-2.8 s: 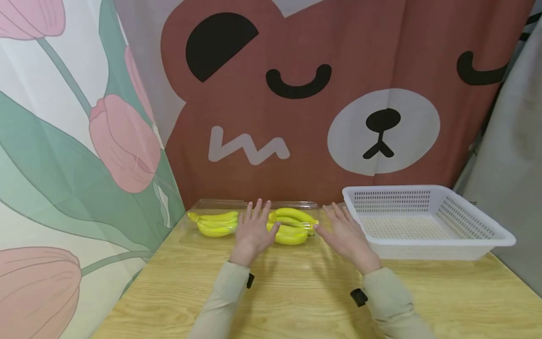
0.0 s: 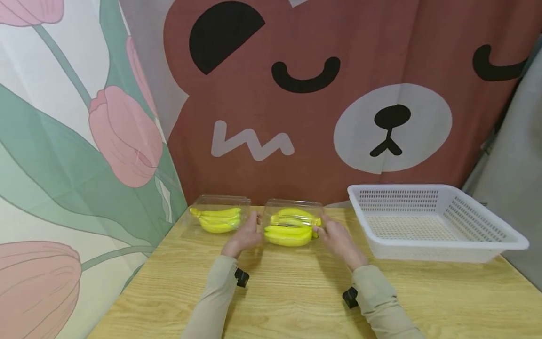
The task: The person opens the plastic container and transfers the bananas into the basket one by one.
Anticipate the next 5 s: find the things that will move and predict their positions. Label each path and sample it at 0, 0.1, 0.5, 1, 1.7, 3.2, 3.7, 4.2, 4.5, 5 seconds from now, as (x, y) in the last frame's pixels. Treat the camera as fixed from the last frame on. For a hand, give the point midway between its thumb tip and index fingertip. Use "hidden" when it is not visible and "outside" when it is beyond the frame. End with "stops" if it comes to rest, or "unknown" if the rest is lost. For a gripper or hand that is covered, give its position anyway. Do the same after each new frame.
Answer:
clear plastic clamshell container: (293, 223) (293, 223) (293, 222) (296, 210) (295, 209) hidden hidden (296, 209) stops
yellow banana bunch: (296, 217) (296, 217) (296, 217) (296, 217) (296, 217) (293, 211) (292, 201) (294, 198) (294, 195) (297, 192)
left hand: (264, 227) (263, 227) (276, 223) stops
right hand: (319, 219) (320, 217) (324, 215) (325, 199) (314, 205) (307, 211) (305, 201) (307, 202) (309, 201) (311, 198)

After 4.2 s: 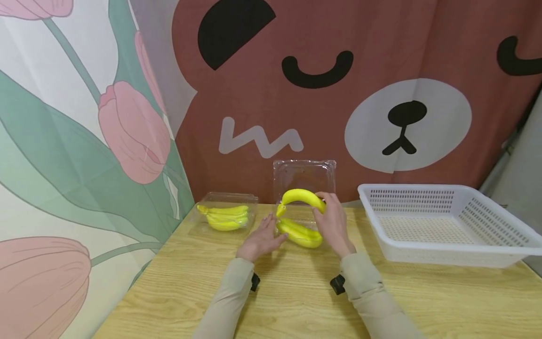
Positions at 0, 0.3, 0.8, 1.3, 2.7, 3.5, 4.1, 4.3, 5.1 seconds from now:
yellow banana bunch: (302, 197) (303, 194) (305, 191) (319, 187) (372, 188) (407, 195) (412, 206) (412, 207) (417, 222)
right hand: (316, 201) (318, 200) (321, 197) (335, 194) (390, 197) (429, 204) (434, 214) (435, 214) (428, 210)

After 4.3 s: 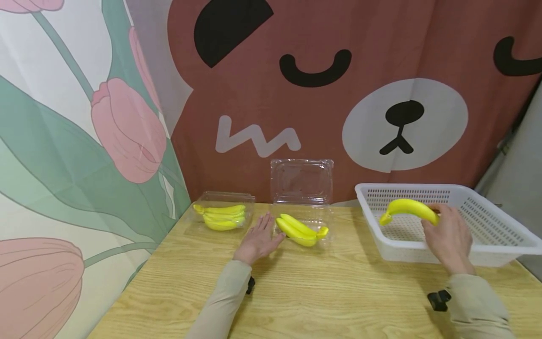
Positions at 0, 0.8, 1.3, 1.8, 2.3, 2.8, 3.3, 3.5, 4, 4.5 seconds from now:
yellow banana bunch: (410, 207) (415, 222) stops
right hand: (431, 214) (425, 209) (405, 206) (378, 208) (354, 211) (326, 213) (316, 221) (314, 225) (312, 227) (308, 231)

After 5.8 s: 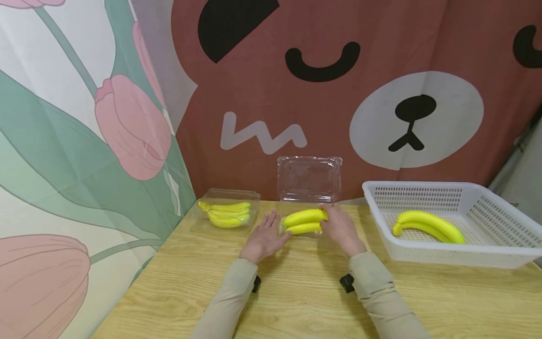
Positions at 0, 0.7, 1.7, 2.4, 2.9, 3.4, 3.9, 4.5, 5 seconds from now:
yellow banana bunch: (306, 221) (311, 207) (332, 195) (356, 194) (383, 196) (411, 201) (411, 207) (408, 220) (411, 236)
right hand: (324, 214) (329, 201) (353, 191) (379, 190) (407, 192) (438, 198) (440, 202) (435, 203) (427, 201)

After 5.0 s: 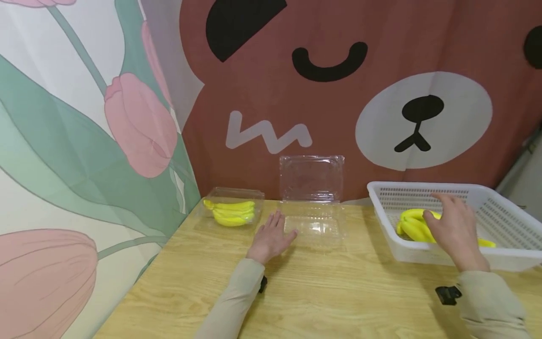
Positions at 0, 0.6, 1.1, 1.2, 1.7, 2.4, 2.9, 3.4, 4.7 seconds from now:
left hand: (292, 222) (293, 222) (294, 220) (293, 218) (281, 208) (244, 201) (222, 200) (208, 201) (209, 212)
right hand: (434, 202) (425, 203) (413, 203) (409, 203) (386, 202) (336, 205) (300, 207) (270, 213) (251, 221)

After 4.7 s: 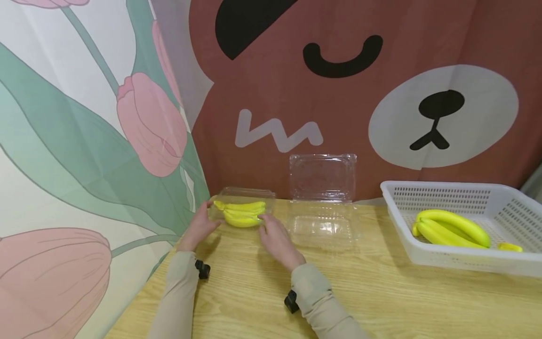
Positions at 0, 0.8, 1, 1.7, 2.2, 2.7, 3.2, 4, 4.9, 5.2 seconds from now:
clear plastic clamshell container: (242, 210) (246, 214) (245, 214) (245, 215) (246, 216) (247, 215) (249, 216) (251, 216) (253, 214) (256, 202)
yellow banana bunch: (242, 214) (246, 218) (245, 219) (245, 219) (245, 219) (246, 219) (246, 220) (248, 221) stops
left hand: (218, 211) (221, 213) (219, 214) (219, 212) (220, 212) (222, 210) (224, 211) (217, 209) (228, 207) (236, 215)
right hand: (261, 220) (262, 220) (262, 220) (262, 217) (263, 217) (264, 218) (262, 219) (269, 208) (274, 197) (273, 191)

